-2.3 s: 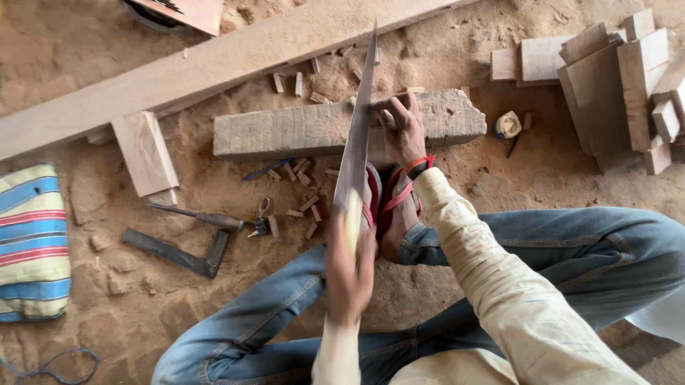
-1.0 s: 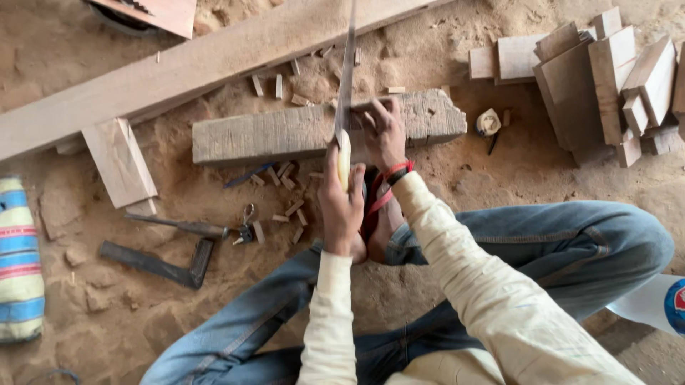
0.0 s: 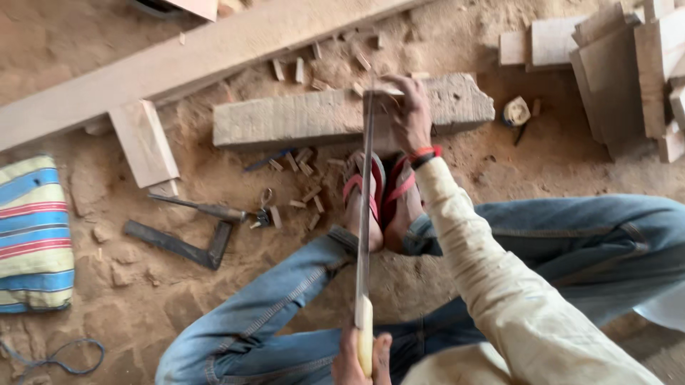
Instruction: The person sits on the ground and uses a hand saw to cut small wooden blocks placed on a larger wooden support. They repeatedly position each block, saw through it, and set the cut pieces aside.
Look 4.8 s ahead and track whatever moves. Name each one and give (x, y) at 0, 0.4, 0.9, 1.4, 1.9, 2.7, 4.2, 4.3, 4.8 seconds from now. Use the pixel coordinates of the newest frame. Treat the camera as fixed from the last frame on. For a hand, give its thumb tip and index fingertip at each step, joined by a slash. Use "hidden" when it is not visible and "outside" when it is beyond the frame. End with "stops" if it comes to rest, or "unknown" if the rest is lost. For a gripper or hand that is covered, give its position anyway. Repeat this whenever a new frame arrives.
hand saw with pale yellow handle: (364, 230) (372, 103) (358, 234) (353, 201) (326, 179) (332, 182) (375, 115) (375, 95) (372, 193)
left hand: (387, 329)/(349, 303) (389, 150)/(373, 124) (373, 328)/(344, 305) (376, 285)/(353, 268) (361, 277)/(332, 255) (362, 281)/(336, 258) (387, 177)/(368, 150) (383, 154)/(366, 127) (382, 259)/(373, 237)
right hand: (382, 95)/(385, 78) (382, 93)/(388, 86) (435, 78)/(420, 64) (427, 82)/(406, 81) (411, 92)/(403, 83) (410, 99)/(409, 77) (378, 82)/(388, 86) (380, 83)/(386, 88) (380, 77)/(391, 84)

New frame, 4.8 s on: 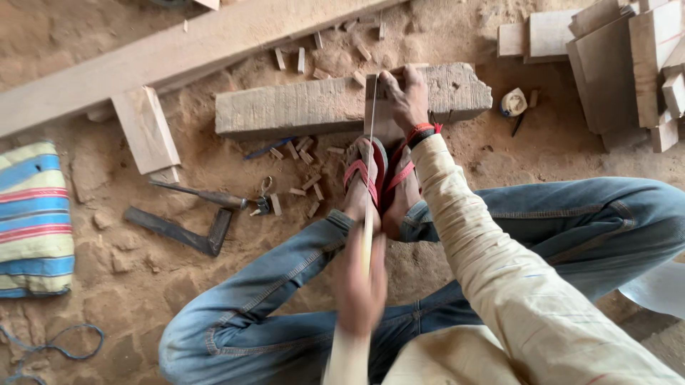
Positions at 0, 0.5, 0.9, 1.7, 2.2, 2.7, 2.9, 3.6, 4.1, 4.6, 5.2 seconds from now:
hand saw with pale yellow handle: (370, 176) (366, 224) (376, 95) (366, 218) (374, 120) (377, 86) (369, 180) (363, 229) (368, 178) (350, 229) (358, 204)
short wooden block with tenon ends: (385, 107) (385, 110) (386, 109) (385, 111) (384, 109) (385, 107) (385, 110) (383, 109) (383, 109) (381, 120) (383, 115)
left hand: (380, 241)/(371, 220) (380, 319)/(360, 294) (387, 148)/(375, 124) (387, 192)/(375, 170) (389, 180)/(383, 153) (384, 136)/(374, 111) (381, 257)/(368, 232) (381, 323)/(355, 301) (384, 252)/(359, 225) (360, 337)/(335, 302) (375, 280)/(353, 255)
right hand: (380, 67)/(390, 74) (381, 71)/(390, 76) (380, 67)/(389, 73) (381, 71)/(388, 75) (379, 70)/(388, 73) (381, 69)/(387, 72) (380, 71)/(387, 72) (378, 73)/(387, 73) (379, 73)/(388, 74) (376, 86)/(383, 86) (381, 80)/(387, 82)

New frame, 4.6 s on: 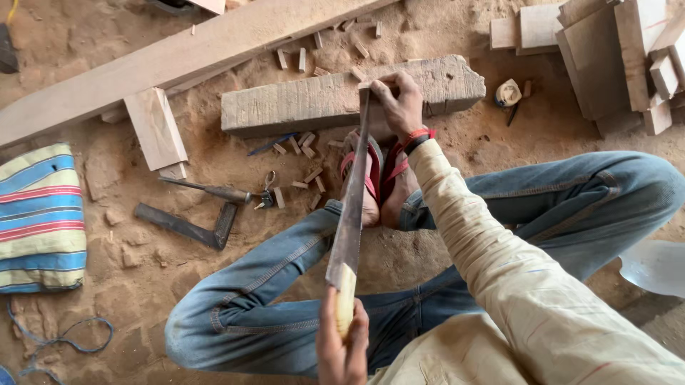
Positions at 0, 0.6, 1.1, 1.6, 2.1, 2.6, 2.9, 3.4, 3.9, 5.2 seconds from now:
hand saw with pale yellow handle: (351, 214) (357, 186) (336, 249) (259, 207) (262, 206) (277, 191) (284, 199) (325, 177) (356, 144) (359, 68)
short wooden block with tenon ends: (380, 113) (382, 108) (386, 100) (387, 93) (402, 78) (409, 11) (405, 79) (405, 81) (408, 82) (412, 83)
left hand: (361, 317)/(337, 286) (375, 259)/(353, 236) (345, 351)/(314, 323) (306, 313)/(272, 298) (310, 304)/(279, 290) (324, 279)/(297, 263) (328, 284)/(299, 268) (356, 272)/(332, 253) (373, 226)/(353, 204) (375, 115)/(364, 106)
right hand: (374, 80)/(381, 81) (379, 75)/(385, 77) (383, 58)/(389, 59) (361, 103)/(414, 88) (389, 63)/(466, 55) (412, 9)/outside (378, 90)/(373, 62) (389, 97)/(373, 57) (385, 98)/(377, 65) (384, 92)/(367, 77)

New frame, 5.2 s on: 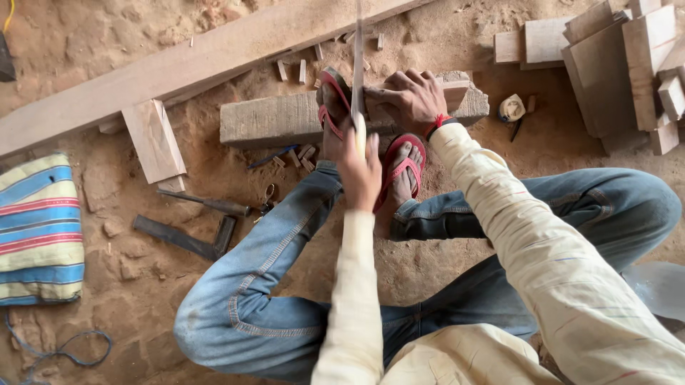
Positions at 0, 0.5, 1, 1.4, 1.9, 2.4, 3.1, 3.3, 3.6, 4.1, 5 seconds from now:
hand saw with pale yellow handle: (359, 86) (359, 195) (361, 235) (363, 94) (356, 172) (356, 244) (362, 240) (361, 124) (360, 205) (240, 190) (294, 196)
short wooden block with tenon ends: (412, 98) (413, 99) (415, 96) (414, 96) (414, 99) (417, 96) (415, 96) (412, 97) (413, 94) (406, 94) (383, 107)
left hand: (374, 133)/(364, 123) (375, 271)/(366, 252) (377, 328)/(354, 304) (373, 135)/(364, 127) (372, 233)/(367, 220) (368, 128)/(352, 103) (363, 128)/(340, 100) (375, 166)/(360, 148) (380, 271)/(370, 254) (316, 305)/(303, 305) (339, 299)/(322, 292)
right hand: (383, 107)/(366, 92) (382, 108)/(389, 82) (385, 110)/(392, 87) (382, 108)/(385, 83) (382, 107)/(384, 84) (378, 110)/(388, 85) (390, 85)/(392, 92) (372, 115)/(387, 89) (379, 81)/(380, 66) (457, 71)/(511, 62) (409, 95)/(405, 75)

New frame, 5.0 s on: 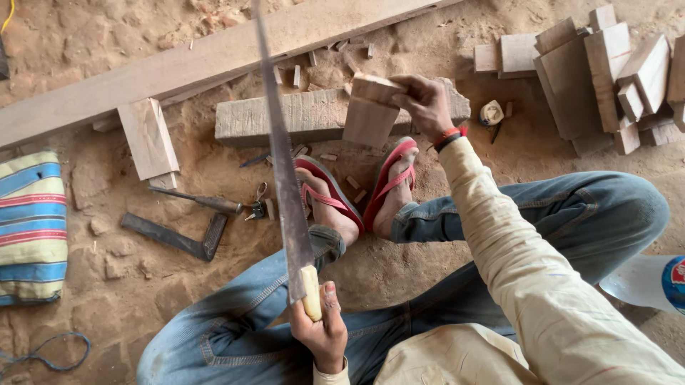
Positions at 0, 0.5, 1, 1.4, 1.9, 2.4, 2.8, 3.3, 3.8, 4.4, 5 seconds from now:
hand saw with pale yellow handle: (287, 187) (324, 187) (338, 180) (349, 182) (345, 172) (357, 169) (364, 174) (353, 175) (361, 174) (347, 174) (346, 175)
short wooden block with tenon ends: (372, 111) (355, 121) stops
left hand: (329, 287)/(312, 281) (353, 280)/(338, 268) (360, 268)/(347, 253) (366, 262)/(348, 231) (359, 268)/(340, 239) (370, 263)/(351, 235) (376, 265)/(357, 237) (371, 264)/(353, 240) (376, 268)/(357, 241) (365, 269)/(345, 242) (366, 268)/(346, 243)
right hand: (396, 98)/(393, 80) (369, 103)/(362, 90) (382, 90)/(372, 87) (383, 89)/(376, 88) (385, 88)/(375, 97) (390, 96)/(380, 96) (387, 99)/(375, 98) (385, 90)/(380, 95) (385, 98)/(375, 101) stops

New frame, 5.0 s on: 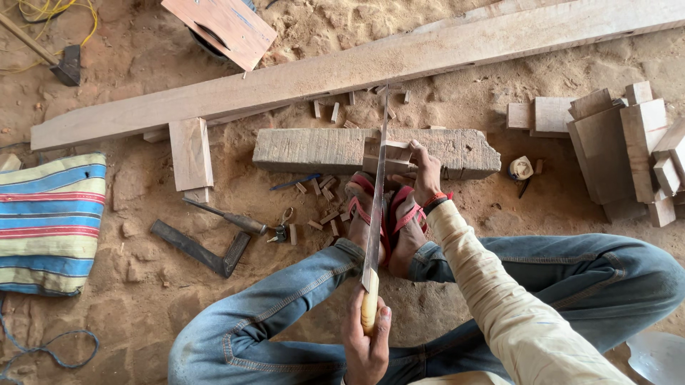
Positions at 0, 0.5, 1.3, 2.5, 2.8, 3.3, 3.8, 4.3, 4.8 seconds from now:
hand saw with pale yellow handle: (376, 214) (377, 218) (378, 216) (398, 204) (401, 164) (399, 148) (399, 171) (383, 253) (397, 197)
left hand: (385, 310)/(368, 281) (387, 313)/(371, 285) (388, 314)/(371, 284) (406, 267)/(389, 239) (410, 221)/(393, 195) (407, 219)/(388, 198) (402, 238)/(388, 214) (397, 353)/(369, 314) (408, 264)/(394, 243)
right hand: (417, 143)/(406, 147) (410, 142)/(400, 142) (407, 142)/(397, 147) (407, 142)/(396, 148) (406, 142)/(395, 148) (405, 140)/(394, 146) (404, 136)/(394, 136) (415, 142)/(403, 151) (415, 114)/(406, 138)

